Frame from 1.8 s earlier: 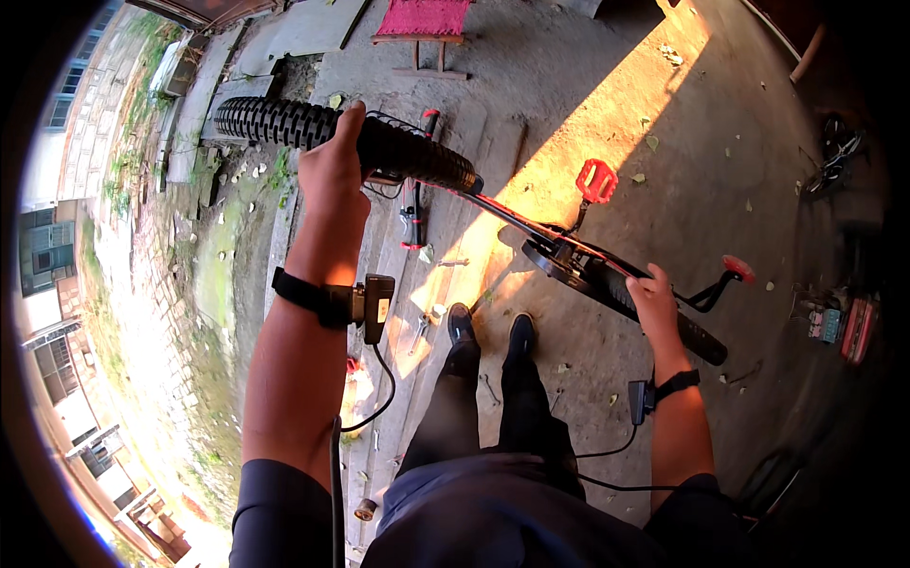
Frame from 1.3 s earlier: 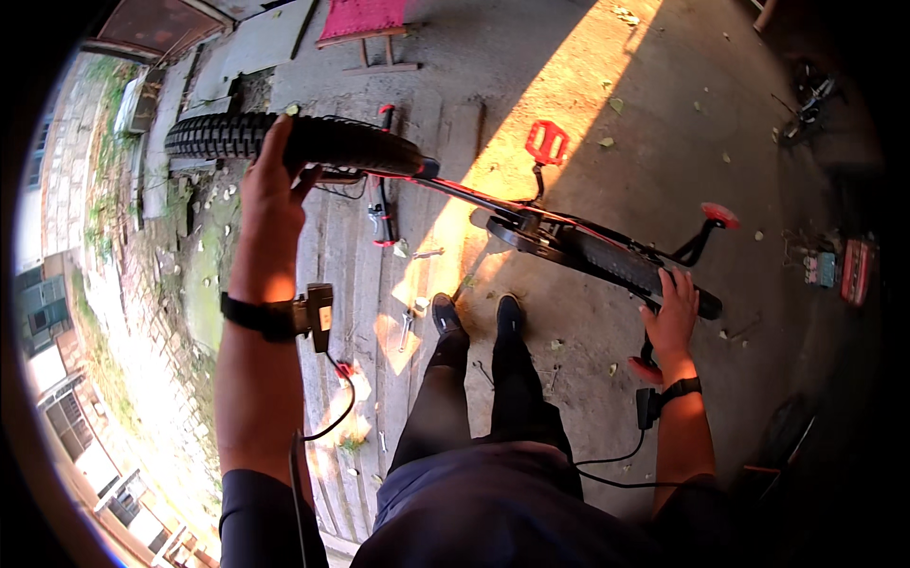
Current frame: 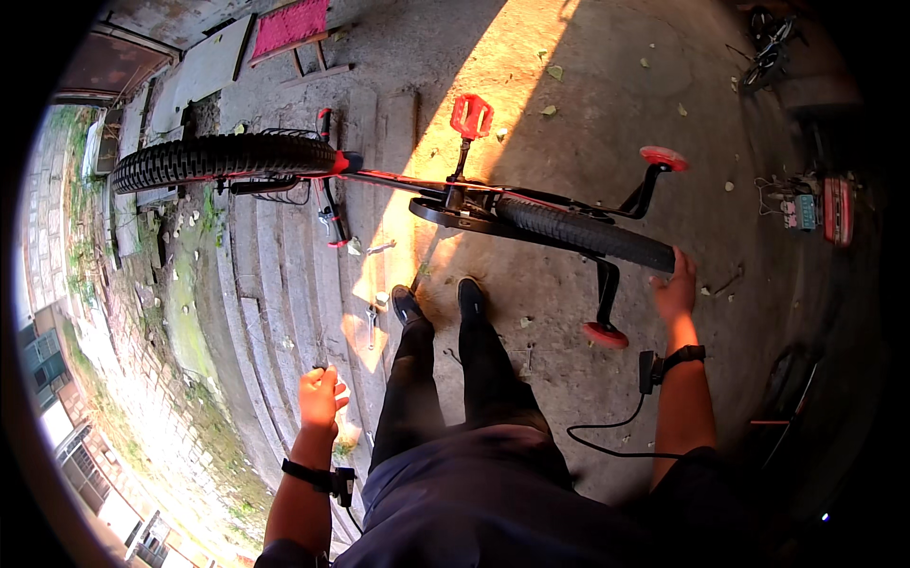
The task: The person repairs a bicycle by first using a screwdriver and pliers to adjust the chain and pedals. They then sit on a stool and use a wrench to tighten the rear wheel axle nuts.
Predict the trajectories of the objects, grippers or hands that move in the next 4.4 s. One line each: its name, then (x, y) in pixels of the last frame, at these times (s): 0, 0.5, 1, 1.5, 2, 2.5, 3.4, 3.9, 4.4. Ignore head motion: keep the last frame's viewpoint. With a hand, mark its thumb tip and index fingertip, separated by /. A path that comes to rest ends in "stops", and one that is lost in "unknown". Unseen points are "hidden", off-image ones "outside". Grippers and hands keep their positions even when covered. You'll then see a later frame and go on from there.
left hand: (333, 369)/(327, 369) (348, 375)/(340, 374) (365, 393)/(358, 389) (387, 449)/(388, 447) unknown
right hand: (657, 277)/(676, 247) (653, 273)/(671, 243) (643, 266)/(661, 233) (515, 323)/(503, 285) (379, 461)/(351, 448) (348, 509)/(332, 508) (401, 539)/(388, 534) (443, 516)/(437, 505) (513, 520)/(514, 511)

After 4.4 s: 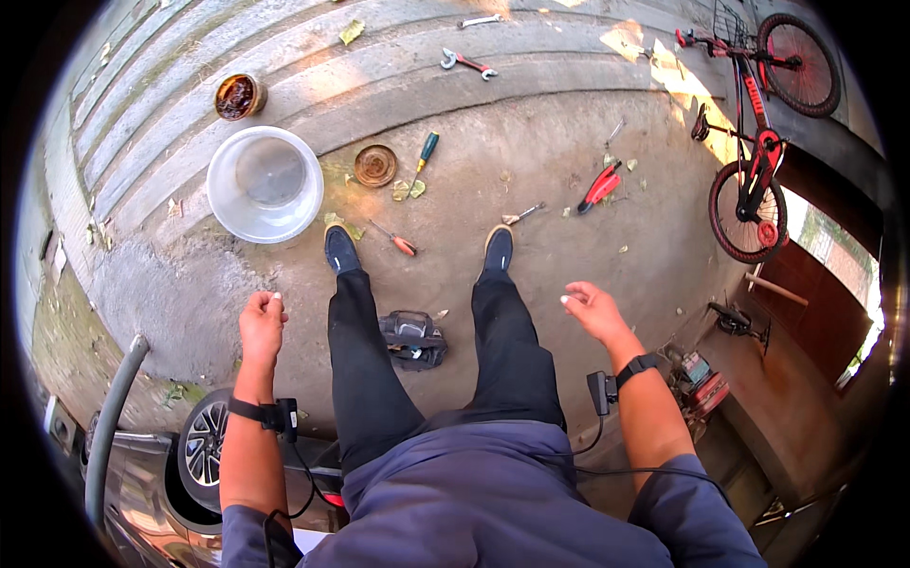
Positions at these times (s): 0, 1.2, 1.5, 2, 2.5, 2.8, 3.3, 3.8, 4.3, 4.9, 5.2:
red-handled screwdriver: (394, 239) (391, 237) (392, 242) (393, 237) (422, 255) (523, 323) (692, 346) (776, 257) (791, 215) (793, 190) (787, 169)
small metal screw: hidden hidden hidden hidden hidden (491, 353) (649, 305) (743, 264) (791, 239) (781, 263) hidden
left hand: (278, 295)/(280, 301) (279, 216)/(275, 220) (273, 209)/(265, 214) (268, 203)/(264, 210) (382, 290)/(383, 292) (483, 351)/(485, 355) (656, 366)/(647, 368) (755, 290)/(747, 275) (786, 239)/(781, 232) (792, 213)/(787, 204) (789, 190)/(784, 182)
right hand: (566, 300)/(569, 289) (402, 257)/(400, 246) (400, 258)/(406, 251) (397, 249)/(398, 245) (419, 285)/(411, 279) (505, 359)/(496, 347) (667, 374)/(674, 366) (768, 280)/(770, 271) (788, 250)/(789, 244) (781, 262)/(781, 260) (781, 238)/(780, 238)

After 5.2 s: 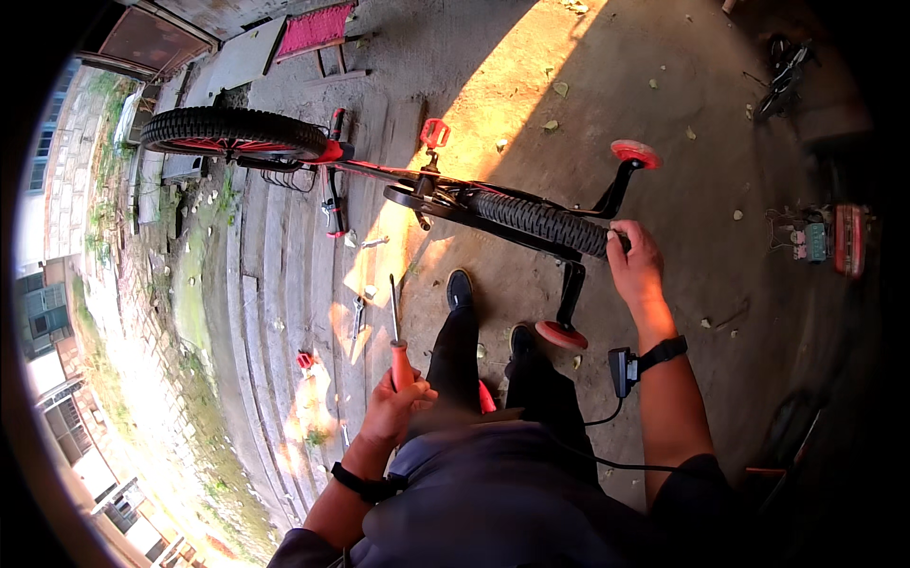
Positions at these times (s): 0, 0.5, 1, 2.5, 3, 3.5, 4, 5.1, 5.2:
red-handled screwdriver: (398, 345) (378, 311) (379, 310) (393, 318) (399, 317) (401, 318) (399, 319) (415, 320) (418, 322)
left hand: (423, 386)/(418, 375) (399, 348)/(396, 341) (396, 348)/(393, 339) (413, 352)/(410, 344) (419, 353)/(416, 345) (421, 353)/(417, 346) (417, 353)/(413, 346) (433, 356)/(428, 348) unknown
right hand: (613, 236)/(616, 228) (603, 234)/(607, 230) (694, 283)/(690, 283) (684, 267)/(689, 255) (644, 262)/(650, 246) (622, 273)/(636, 235) (618, 276)/(630, 240) (633, 284)/(646, 253) (634, 284)/(647, 255)

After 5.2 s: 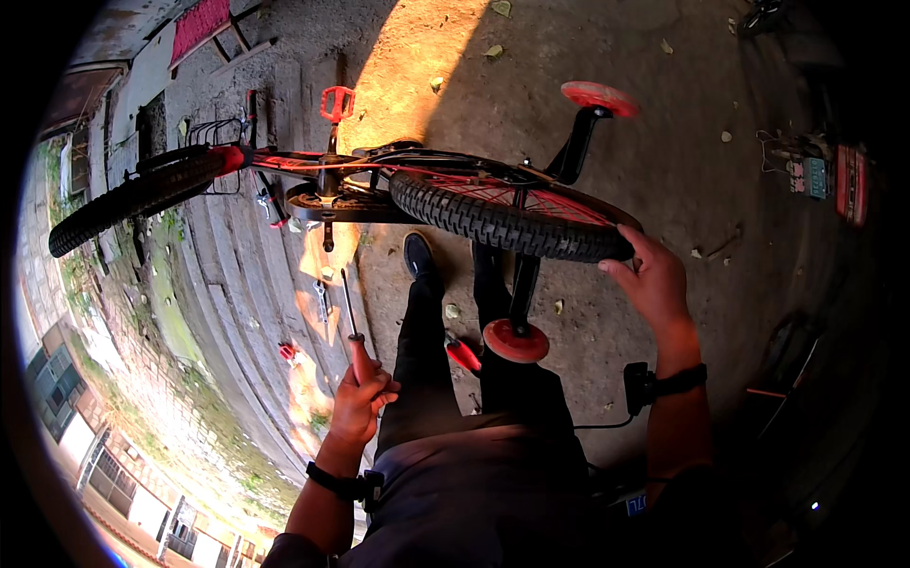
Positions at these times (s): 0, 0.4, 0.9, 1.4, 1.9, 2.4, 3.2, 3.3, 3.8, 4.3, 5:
red-handled screwdriver: (356, 339) (369, 344) (368, 361) (354, 358) (336, 343) (330, 338) (329, 335) (330, 335) (332, 333) (351, 329) (351, 333)
right hand: (606, 269)/(623, 228) (622, 262)/(626, 242) (528, 307)/(516, 306) (396, 281)/(388, 281) (368, 239)/(360, 234) (351, 219)/(350, 202) (352, 215)/(348, 202) (351, 215)/(348, 201) (351, 219)/(346, 194) (372, 241)/(364, 236) (364, 249)/(352, 248)

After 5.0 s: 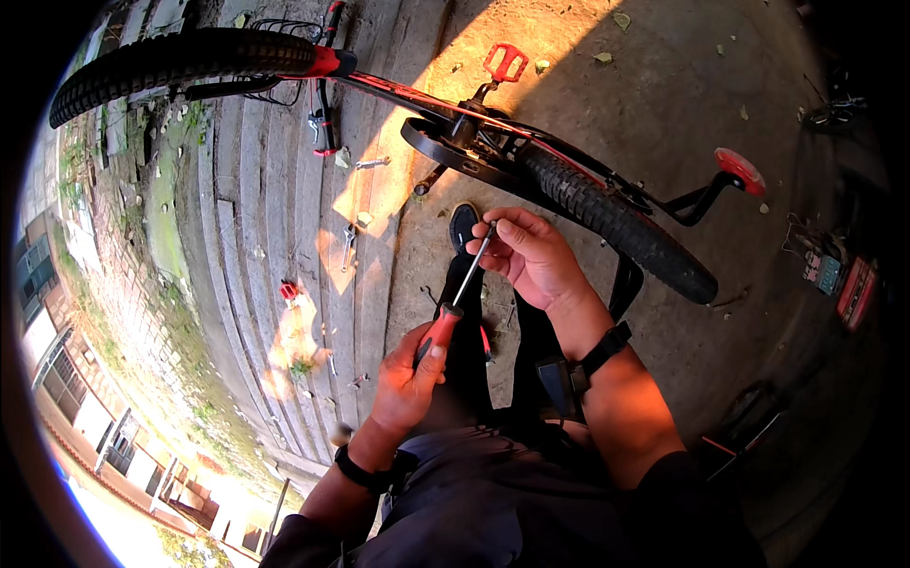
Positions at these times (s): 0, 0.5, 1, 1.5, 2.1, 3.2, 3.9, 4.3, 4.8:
red-handled screwdriver: (451, 310) (448, 313) (445, 277) (453, 278) (464, 294) (465, 295) (486, 306) (507, 322) (482, 318)
small metal screw: (493, 224) (489, 233) (468, 193) (471, 194) (491, 181) (489, 191) (541, 288) (559, 303) hidden
left hand: (441, 347)/(440, 327) (426, 341)/(440, 338) (443, 329)/(422, 305) (453, 324)/(437, 298) (459, 337)/(456, 315) (465, 335)/(461, 315) (485, 347)/(476, 318) (500, 361)/(492, 330) (482, 358)/(471, 329)
right hand: (506, 223)/(490, 217) (501, 227)/(482, 225) (479, 194)/(466, 185) (482, 192)/(473, 189) (495, 188)/(498, 177) (491, 198)/(494, 183) (541, 291)/(539, 282) (550, 309)/(543, 291) (491, 200)/(496, 164)

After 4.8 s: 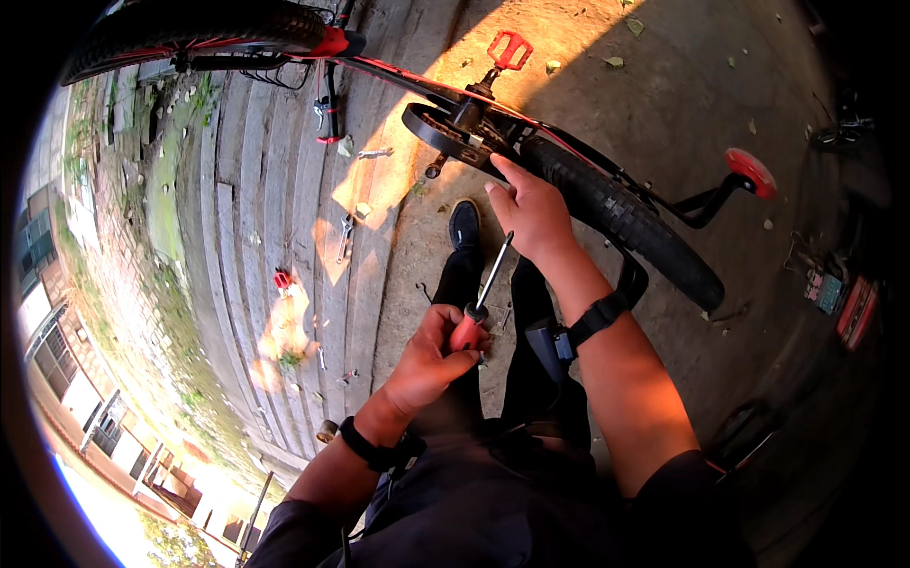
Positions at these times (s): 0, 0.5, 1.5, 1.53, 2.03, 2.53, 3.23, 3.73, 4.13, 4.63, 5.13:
red-handled screwdriver: (476, 311) (454, 289) (485, 360) (484, 366) (473, 433) (520, 507) (585, 508) (589, 511) (565, 503) (539, 478) (525, 472)
left hand: (475, 354)/(465, 322) (460, 333)/(447, 300) (491, 415)/(475, 399) (487, 420)/(474, 405) (487, 462)/(481, 455) (497, 512)/(498, 503) (560, 518)/(567, 511) (558, 518)/(562, 511) (536, 503)/(541, 498) (493, 463)/(493, 460) (481, 448)/(478, 446)
right hand: (492, 188)/(500, 152) (493, 189)/(496, 160) (469, 344)/(470, 356) (468, 350)/(469, 362) (455, 423)/(461, 429) (509, 505)/(517, 504) (592, 515)/(594, 508) (594, 516)/(597, 512) (572, 507)/(572, 505) (543, 482)/(544, 482) (531, 478)/(530, 477)

